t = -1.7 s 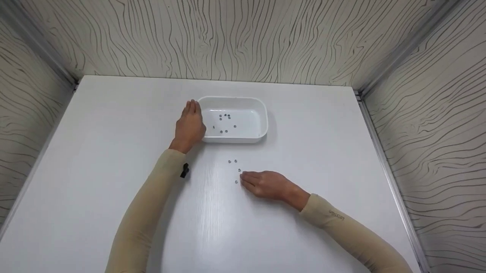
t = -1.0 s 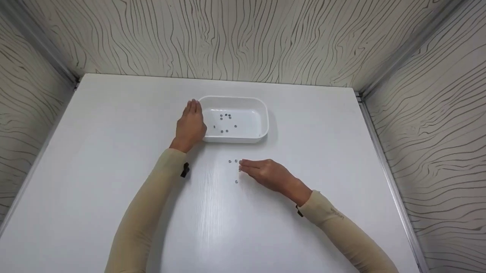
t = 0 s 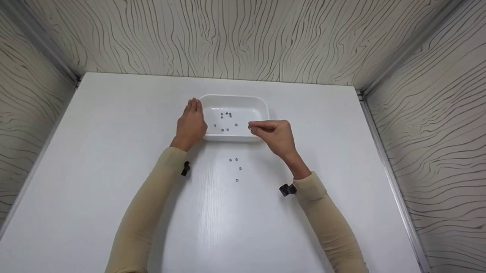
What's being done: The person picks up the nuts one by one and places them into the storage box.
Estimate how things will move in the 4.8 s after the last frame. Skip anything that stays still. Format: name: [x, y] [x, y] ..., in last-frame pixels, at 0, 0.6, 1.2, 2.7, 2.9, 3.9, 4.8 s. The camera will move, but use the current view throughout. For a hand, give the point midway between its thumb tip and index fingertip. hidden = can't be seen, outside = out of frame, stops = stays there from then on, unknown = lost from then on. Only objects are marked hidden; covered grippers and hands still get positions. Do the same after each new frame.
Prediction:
small metal nut: [250, 127] [247, 114] [248, 114] hidden hidden [247, 124] [247, 124]
right hand: [256, 133] [255, 117] [257, 116] [249, 127] [246, 136] [245, 190] [246, 191]

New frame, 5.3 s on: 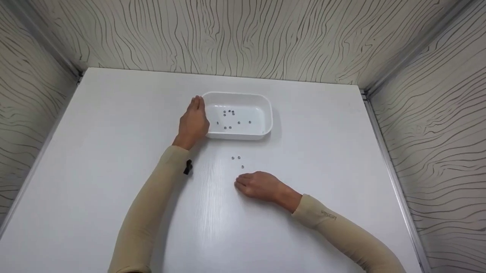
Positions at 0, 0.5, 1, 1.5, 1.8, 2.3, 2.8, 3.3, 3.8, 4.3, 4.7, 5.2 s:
small metal nut: hidden hidden hidden hidden hidden [234, 160] [240, 141] [244, 123] [249, 114] [251, 114] [243, 110] [243, 110]
right hand: [247, 188] [249, 189] [247, 189] [247, 185] [246, 181] [244, 170] [247, 149] [250, 130] [257, 116] [260, 117] stops

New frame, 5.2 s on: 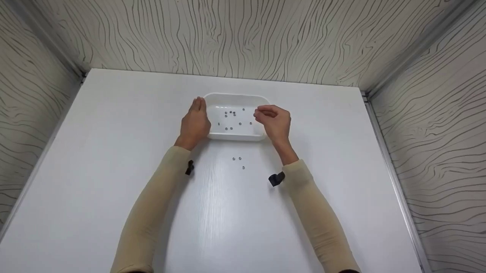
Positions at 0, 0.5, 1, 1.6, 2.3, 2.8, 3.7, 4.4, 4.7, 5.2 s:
small metal nut: [243, 168] [243, 168] [243, 168] hidden hidden hidden [244, 158] [252, 137] [255, 124] [255, 113]
right hand: [262, 118] [255, 132] [247, 162] [252, 179] [254, 179] [253, 178] [254, 165] [260, 147] [262, 133] [261, 118]

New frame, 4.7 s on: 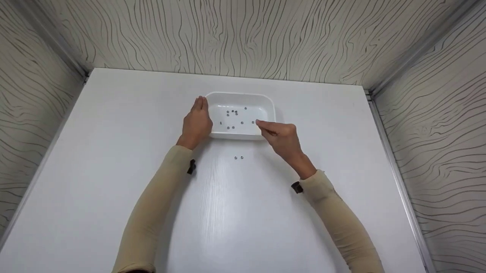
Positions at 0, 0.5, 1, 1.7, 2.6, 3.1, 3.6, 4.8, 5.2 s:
small metal nut: [257, 123] [257, 112] [256, 108] [255, 113] [248, 119] stops
right hand: [264, 132] [263, 117] [265, 111] [264, 115] [261, 116] [248, 138] [247, 159] [250, 170] [251, 171]

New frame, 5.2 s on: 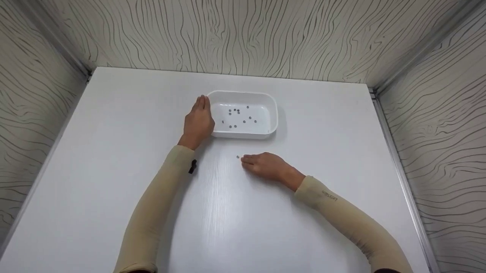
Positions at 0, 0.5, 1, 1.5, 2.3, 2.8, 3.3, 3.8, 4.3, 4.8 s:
small metal nut: hidden hidden hidden hidden hidden hidden [241, 157] [239, 149] [244, 132] [252, 113]
right hand: [254, 170] [253, 170] [253, 170] [254, 170] [253, 171] [254, 170] [252, 168] [250, 158] [254, 139] [263, 118]

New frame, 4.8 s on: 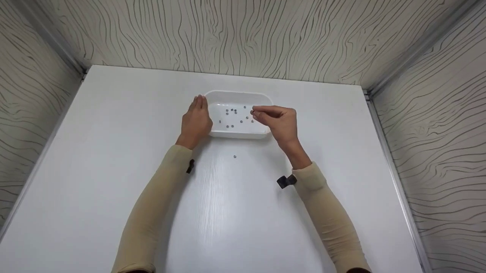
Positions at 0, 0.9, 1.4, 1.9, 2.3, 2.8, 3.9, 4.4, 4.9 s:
right hand: [261, 117] [260, 107] [258, 110] [260, 106] [258, 109] [251, 126] [245, 166] stops

